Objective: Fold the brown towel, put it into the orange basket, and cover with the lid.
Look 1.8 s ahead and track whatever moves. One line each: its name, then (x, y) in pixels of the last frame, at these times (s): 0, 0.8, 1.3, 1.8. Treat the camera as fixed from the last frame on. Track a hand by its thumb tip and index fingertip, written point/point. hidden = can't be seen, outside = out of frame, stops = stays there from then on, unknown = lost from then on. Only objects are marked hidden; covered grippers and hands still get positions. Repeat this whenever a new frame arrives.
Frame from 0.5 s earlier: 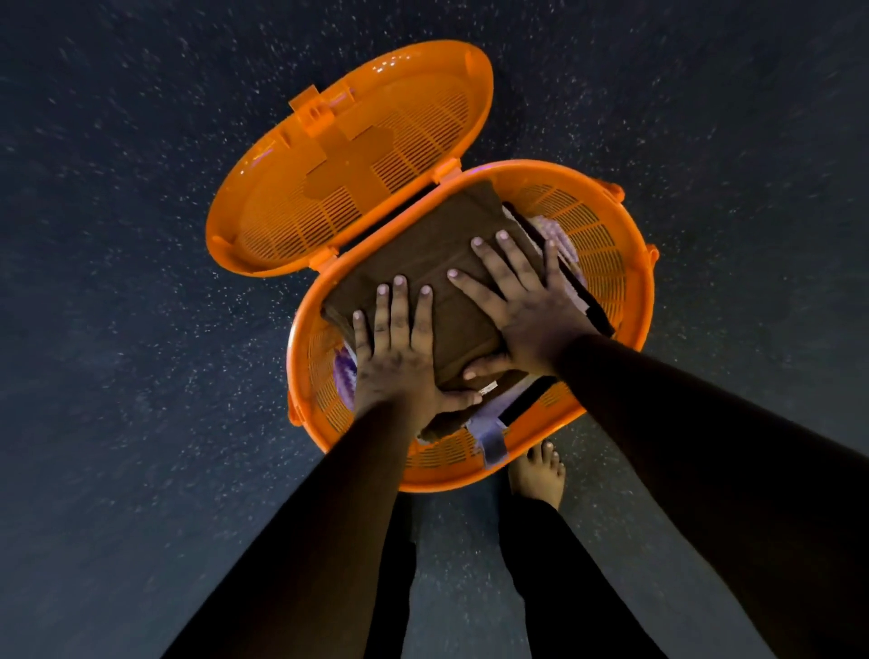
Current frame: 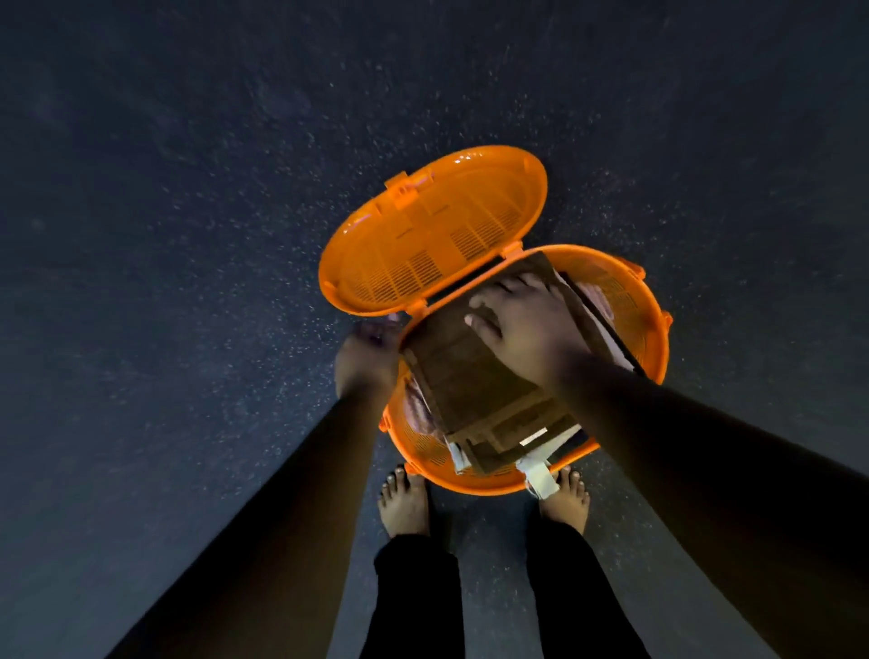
orange plastic basket lid: (433, 231) (409, 148) (520, 309) (523, 370)
left hand: (392, 315)/(389, 338) (345, 279)/(328, 279) (447, 472)/(450, 373) (522, 505)/(531, 441)
right hand: (463, 311)/(471, 303) (431, 136)/(420, 180) (606, 381)/(595, 384) (590, 483)/(584, 489)

